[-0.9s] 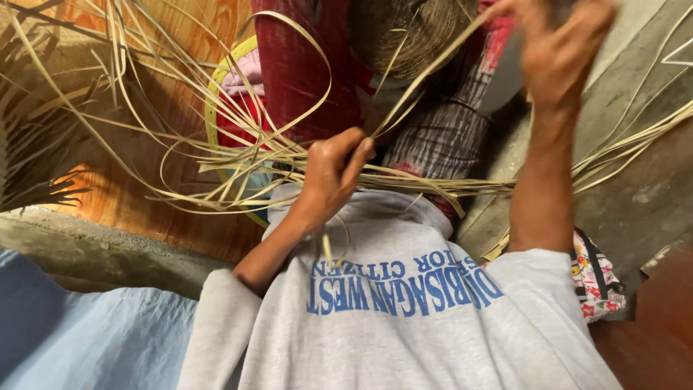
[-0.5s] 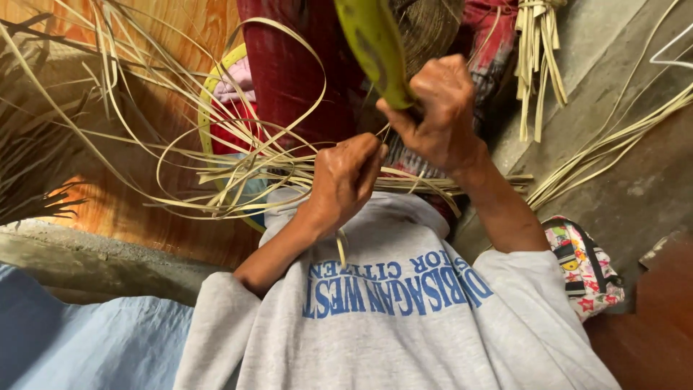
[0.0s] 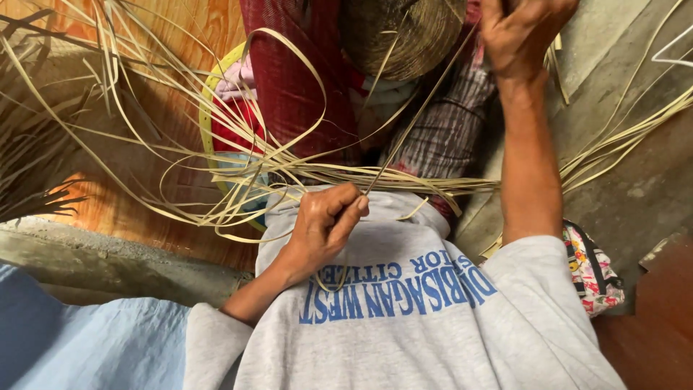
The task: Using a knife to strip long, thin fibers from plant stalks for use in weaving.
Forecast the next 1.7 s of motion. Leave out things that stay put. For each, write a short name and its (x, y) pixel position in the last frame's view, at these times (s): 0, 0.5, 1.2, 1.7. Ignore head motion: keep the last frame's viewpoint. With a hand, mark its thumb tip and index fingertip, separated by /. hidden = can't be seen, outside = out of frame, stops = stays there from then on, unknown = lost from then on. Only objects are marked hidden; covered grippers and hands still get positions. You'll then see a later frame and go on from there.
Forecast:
knife with yellow-green handle: (467, 50) (539, 37) (431, 70) (506, 14)
long thin plant fiber strip: (376, 179) (365, 157) (364, 139) (362, 176)
left hand: (366, 202)/(356, 220) (349, 176)/(353, 199) (347, 144)/(346, 163) (338, 194)/(334, 215)

